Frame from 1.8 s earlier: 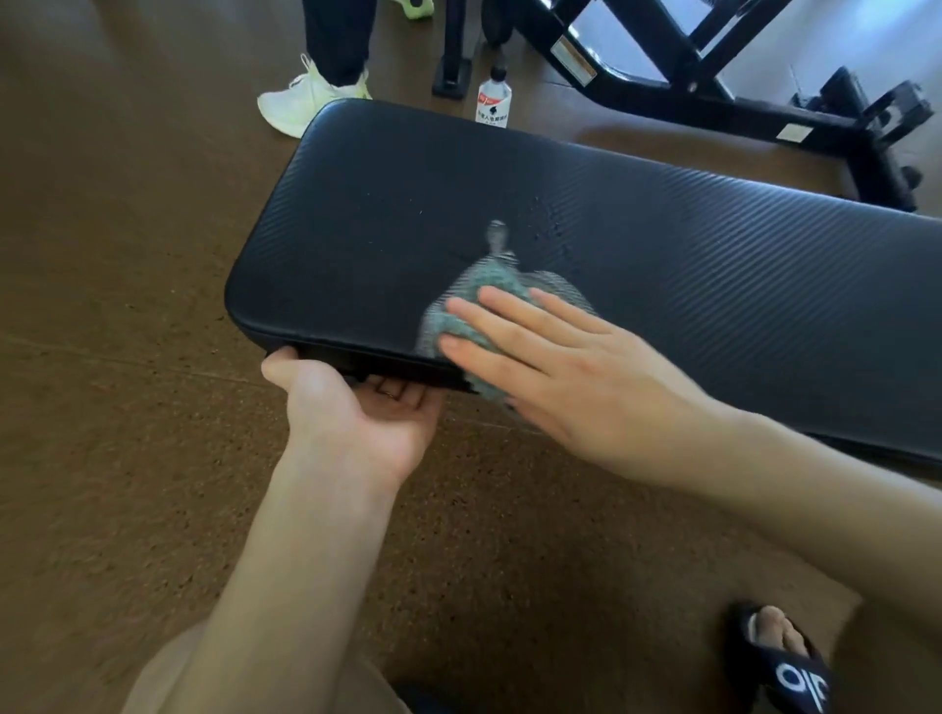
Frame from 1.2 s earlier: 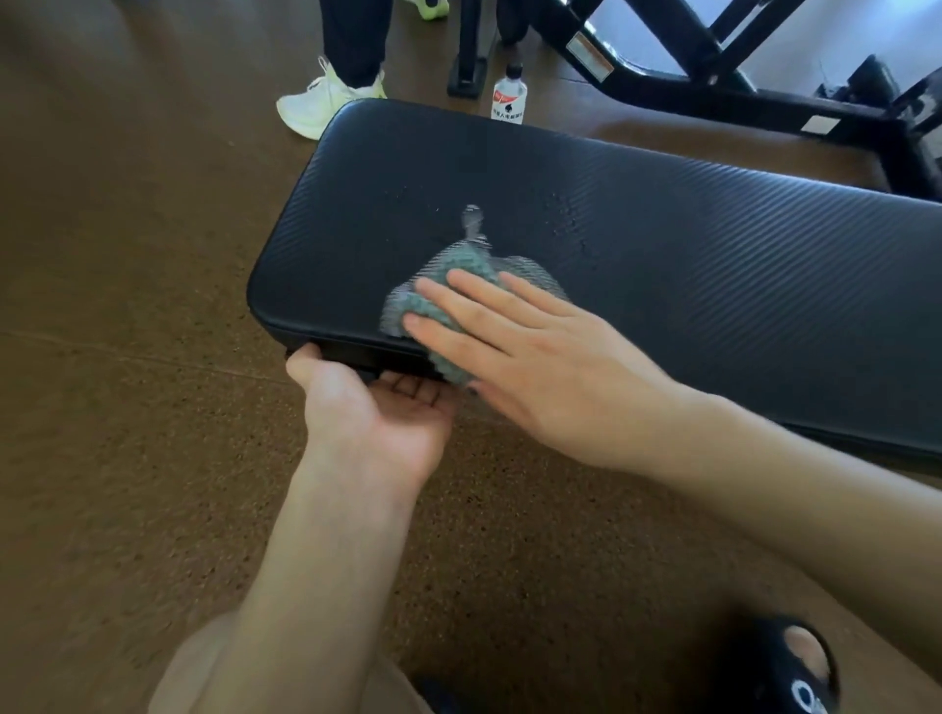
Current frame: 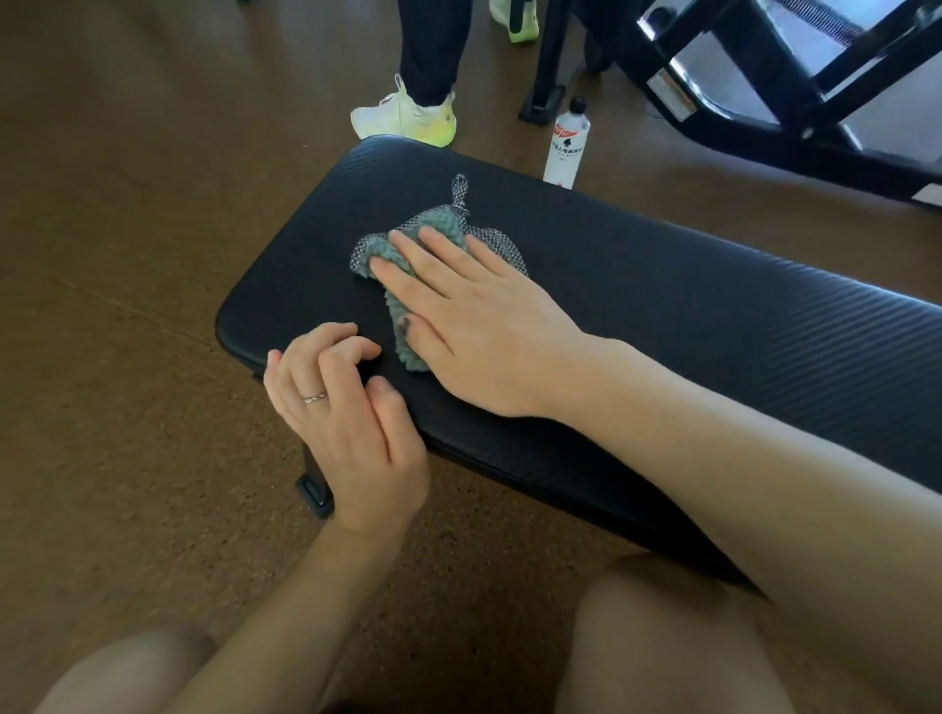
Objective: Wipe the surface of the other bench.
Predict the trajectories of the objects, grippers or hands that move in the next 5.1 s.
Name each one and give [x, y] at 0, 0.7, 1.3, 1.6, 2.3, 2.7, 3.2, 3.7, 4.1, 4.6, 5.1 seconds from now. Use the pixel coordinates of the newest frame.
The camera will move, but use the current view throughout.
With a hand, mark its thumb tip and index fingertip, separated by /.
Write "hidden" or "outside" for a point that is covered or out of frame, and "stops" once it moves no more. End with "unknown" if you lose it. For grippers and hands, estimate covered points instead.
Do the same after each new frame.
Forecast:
gray-green rag: [434, 265] [466, 260] [489, 249] [456, 255] [667, 245] [494, 208] [407, 146] [347, 324] [302, 260] [367, 159] [358, 166]
left hand: [368, 380]/[374, 357] [427, 345]/[428, 369] [438, 343]/[437, 377] [440, 349]/[439, 380] [441, 342]/[436, 377] [436, 337]/[429, 356] [207, 285]/[254, 253] [179, 289]/[253, 266] [180, 289]/[252, 270] [180, 287]/[255, 266] [148, 271]/[226, 272]
right hand: [410, 309]/[386, 245] [449, 314]/[421, 254] [470, 287]/[442, 230] [439, 296]/[407, 242] [628, 264]/[613, 205] [478, 232]/[454, 179] [392, 155]/[390, 120] [350, 369]/[297, 312] [274, 294]/[258, 242] [325, 177]/[323, 166] [302, 188]/[325, 191]

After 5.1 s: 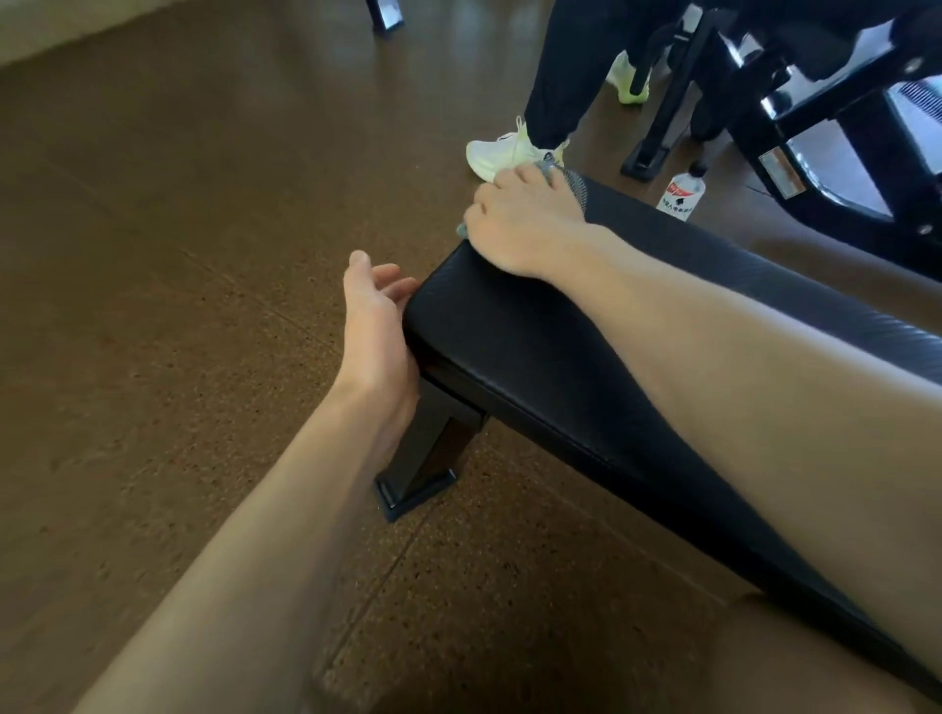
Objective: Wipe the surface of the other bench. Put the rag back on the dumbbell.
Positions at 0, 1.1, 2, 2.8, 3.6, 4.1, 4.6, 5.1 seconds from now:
gray-green rag: [533, 194] [500, 345] [505, 336] [586, 218] [458, 273] [464, 344] hidden hidden
left hand: [361, 258]/[411, 270] [376, 263]/[438, 278] [369, 271]/[414, 272] [383, 270]/[412, 272] [364, 267]/[415, 276] [345, 185]/[320, 202] unknown
right hand: [482, 206]/[489, 212] [526, 438]/[458, 381] [499, 390]/[454, 329] [540, 233]/[544, 184] [443, 297]/[415, 251] [456, 273]/[421, 271] unknown

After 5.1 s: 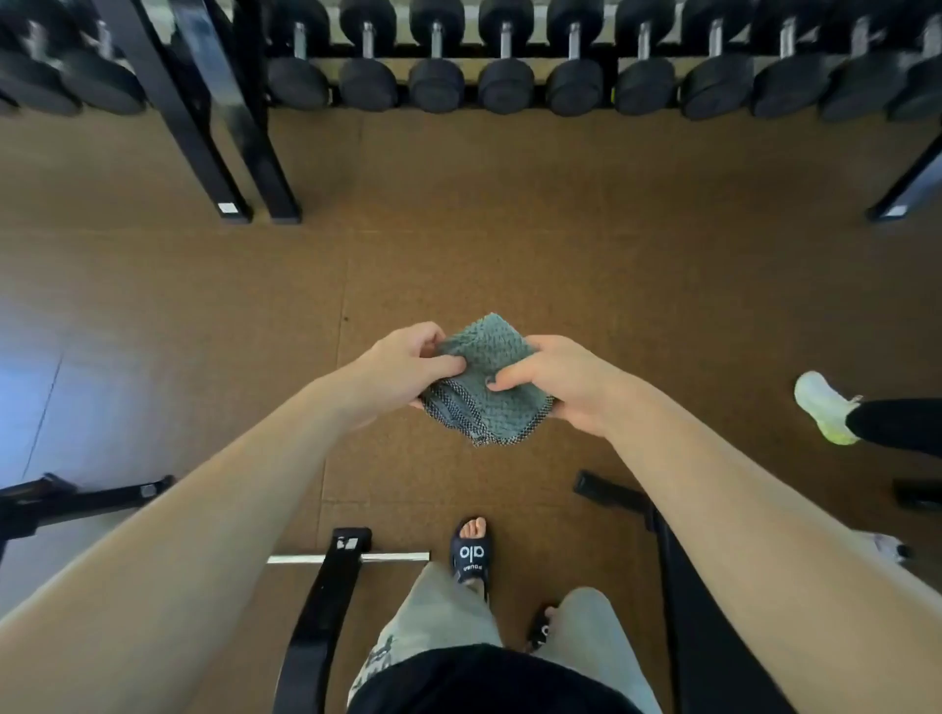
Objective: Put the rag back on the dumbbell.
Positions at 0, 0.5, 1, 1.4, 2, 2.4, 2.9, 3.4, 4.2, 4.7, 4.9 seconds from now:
gray-green rag: [487, 380] [361, 239] [153, 212] outside outside outside outside outside outside outside outside
left hand: [461, 360]/[452, 363] [344, 249]/[315, 239] [145, 235]/[121, 214] outside outside outside outside outside outside outside outside
right hand: [491, 388]/[481, 364] [357, 210]/[382, 212] [180, 215]/[139, 176] outside outside outside outside outside outside outside outside

